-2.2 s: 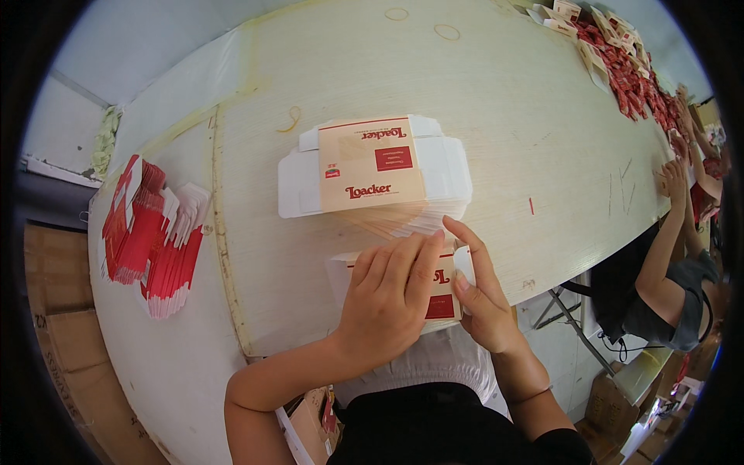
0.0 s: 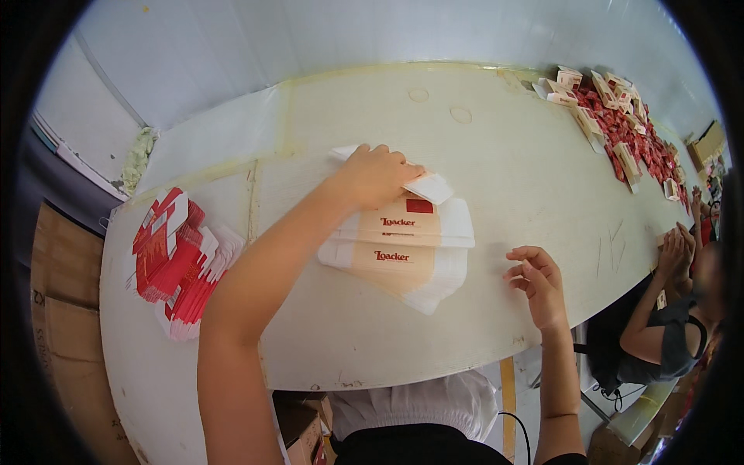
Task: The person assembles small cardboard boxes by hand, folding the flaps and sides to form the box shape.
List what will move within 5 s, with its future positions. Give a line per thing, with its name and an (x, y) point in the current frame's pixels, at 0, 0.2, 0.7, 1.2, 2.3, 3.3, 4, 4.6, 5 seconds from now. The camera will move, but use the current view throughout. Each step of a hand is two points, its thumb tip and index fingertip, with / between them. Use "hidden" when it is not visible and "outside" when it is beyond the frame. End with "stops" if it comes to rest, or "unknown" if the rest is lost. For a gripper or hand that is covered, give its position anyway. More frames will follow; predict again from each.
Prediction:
cream Loacker box: (389, 177) (382, 227) (385, 236) (385, 244) (400, 321) (424, 335) (420, 327) (420, 323) (478, 308)
left hand: (399, 196)/(414, 167) (397, 237)/(416, 201) (381, 287)/(398, 199) (381, 299)/(393, 204) (391, 347)/(398, 275) (432, 345)/(444, 322) (426, 338)/(439, 302) (431, 340)/(436, 305) (454, 384)/(445, 282)
right hand: (523, 267)/(513, 253) (482, 278)/(493, 234) (440, 278)/(449, 231) (442, 285)/(452, 230) (459, 347)/(451, 316) (457, 331)/(467, 278) (447, 345)/(443, 292) (430, 350)/(450, 285) (527, 289)/(510, 264)

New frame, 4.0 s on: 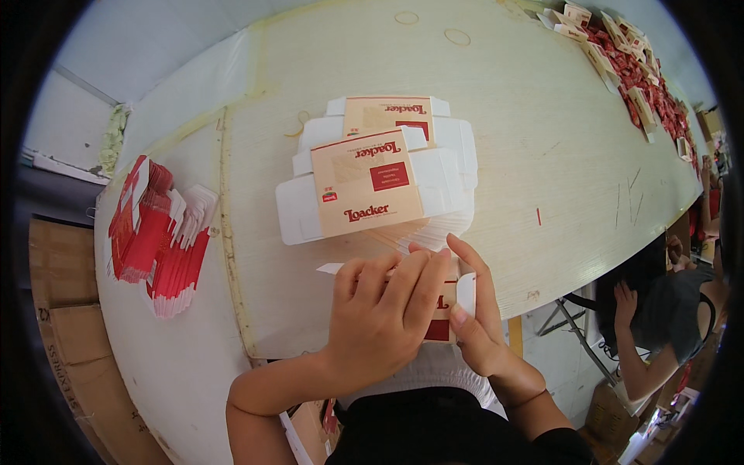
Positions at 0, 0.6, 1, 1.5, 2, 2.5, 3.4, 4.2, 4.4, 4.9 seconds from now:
cream Loacker box: (413, 296) (413, 290) (488, 261) (631, 95) stops
cream Loacker box: (366, 183) (366, 183) (366, 183) (364, 180) (387, 242) (419, 292) (419, 285) (425, 280) (440, 280) (428, 274)
left hand: (426, 297)/(440, 252) (433, 298)/(437, 255) (461, 354)/(447, 228) (367, 227)/(369, 122) (381, 262)/(388, 192) (427, 292)/(430, 234) (429, 295)/(452, 239) (441, 288)/(463, 237) (444, 295)/(459, 225) (438, 289)/(450, 224)
right hand: (451, 309)/(446, 238) (432, 312)/(454, 230) (546, 237)/(524, 204) (544, 198)/(528, 172) (461, 277)/(458, 248) (467, 269)/(494, 188) (454, 311)/(466, 216) (451, 294)/(476, 217) (449, 305)/(494, 219) (442, 293)/(464, 238)

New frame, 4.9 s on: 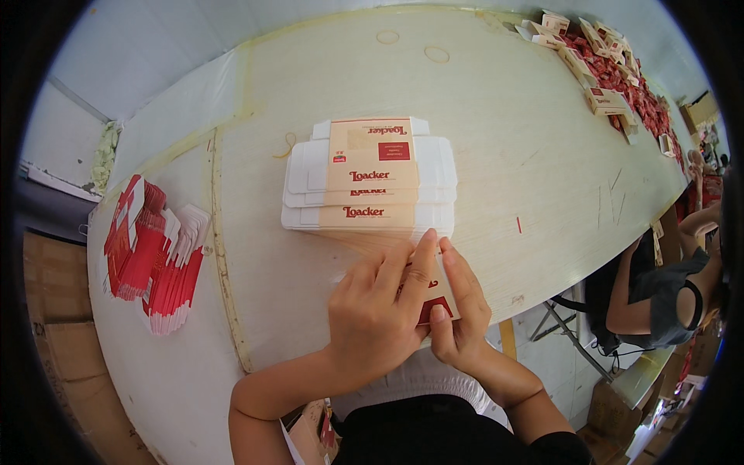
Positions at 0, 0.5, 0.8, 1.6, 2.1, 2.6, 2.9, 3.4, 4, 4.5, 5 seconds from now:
cream Loacker box: (413, 285) (523, 202) (647, 174) stops
cream Loacker box: (372, 153) (372, 153) (372, 153) (370, 194) (384, 282) (385, 294) (392, 294) (395, 292) (523, 206) (573, 46) (573, 46)
cream Loacker box: (371, 196) (371, 196) (371, 196) (371, 196) (371, 196) (371, 196) (371, 196) (371, 196) (371, 196) (369, 166) (369, 180)
left hand: (424, 299)/(431, 237) (438, 326)/(419, 207) (370, 207)/(367, 105) (386, 223)/(390, 130) (405, 301)/(412, 243) (403, 289)/(411, 237) (420, 296)/(415, 243) (417, 287)/(421, 250) (442, 325)/(419, 202) (372, 215)/(373, 120) (373, 217)/(381, 124)
right hand: (428, 302)/(445, 250) (588, 208)/(561, 182) (556, 173)/(546, 157) (446, 230)/(468, 187) (436, 295)/(461, 211) (420, 324)/(417, 233) (425, 298)/(422, 233) (425, 299)/(435, 228) (567, 203)/(542, 195) (512, 208)/(500, 184) (423, 222)/(434, 192)

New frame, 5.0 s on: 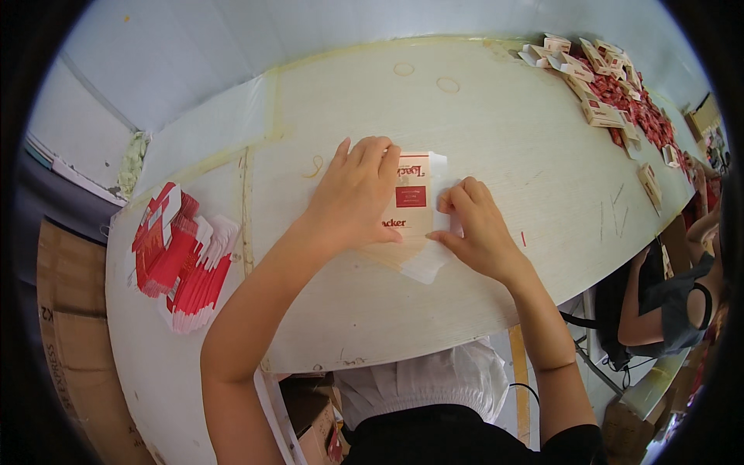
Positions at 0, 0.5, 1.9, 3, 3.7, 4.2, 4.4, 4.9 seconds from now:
cream Loacker box: (388, 198) (393, 215) (409, 316) (411, 308) (385, 294) (634, 149) stops
cream Loacker box: hidden hidden (384, 202) (384, 202) (384, 202) (370, 195) (363, 194) (368, 170)
left hand: (391, 231)/(399, 148) (394, 241)/(407, 167) (416, 317)/(427, 266) (428, 304)/(431, 269) (443, 314)/(443, 264) (364, 230)/(376, 160) (357, 228)/(377, 164) (354, 210)/(377, 150)
right hand: (436, 236)/(445, 209) (450, 259)/(461, 239) (448, 304)/(445, 251) (435, 308)/(451, 249) (440, 289)/(442, 244) (561, 229)/(554, 213) (568, 278)/(562, 266) (565, 324)/(562, 318)

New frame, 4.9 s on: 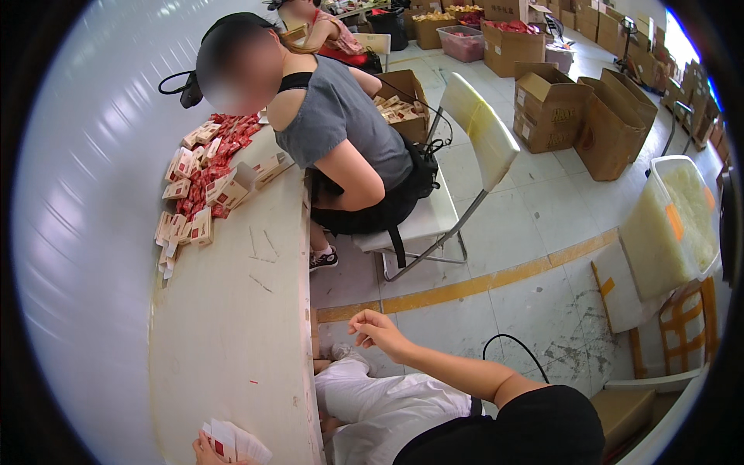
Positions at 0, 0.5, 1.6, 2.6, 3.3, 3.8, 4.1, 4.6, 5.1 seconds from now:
black battery pack with display: hidden hidden hidden (429, 184) (424, 171) (418, 165) (419, 163) (425, 168) (423, 172)
left hand: (242, 462)/(207, 436) (240, 462)/(198, 438) (283, 381)/(268, 330) (419, 181)/(418, 180) (400, 165)/(393, 164) (389, 164)/(381, 161) (394, 167)/(387, 163) (397, 172)/(391, 170) (397, 172)/(391, 172)
right hand: (354, 324)/(350, 325) (381, 317)/(378, 318) (439, 306)/(441, 303) (437, 269)/(436, 268) (411, 204)/(420, 198) (406, 193)/(412, 170) (405, 185)/(411, 169) (413, 190)/(418, 173) (414, 198)/(416, 177)

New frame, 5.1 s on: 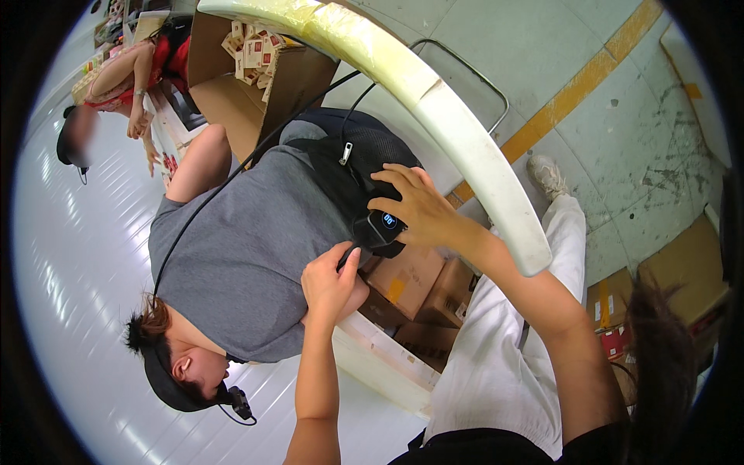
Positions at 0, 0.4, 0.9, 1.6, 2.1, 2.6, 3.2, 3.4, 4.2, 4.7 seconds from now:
cream Loacker box: hidden hidden hidden (439, 414) (439, 414) (441, 408) (431, 425) (430, 423) (422, 435) (420, 433)
black battery pack with display: (380, 227) (398, 197) hidden hidden hidden hidden hidden hidden hidden hidden
left hand: (356, 250)/(350, 246) (384, 208)/(377, 195) (450, 345)/(441, 326) (464, 387)/(457, 385) (476, 402)/(471, 409) (458, 400)/(434, 400) (443, 412)/(424, 418) (441, 412)/(418, 422) (429, 422)/(410, 432) (439, 420)/(410, 426)
right hand: (400, 226)/(377, 208) (428, 222)/(420, 190) (473, 241)/(470, 224) (464, 258)/(461, 253) (432, 366)/(425, 365) (431, 363)/(427, 364) (432, 368)/(425, 367) (429, 370)/(423, 369) (429, 425)/(419, 429) (420, 433)/(397, 413)

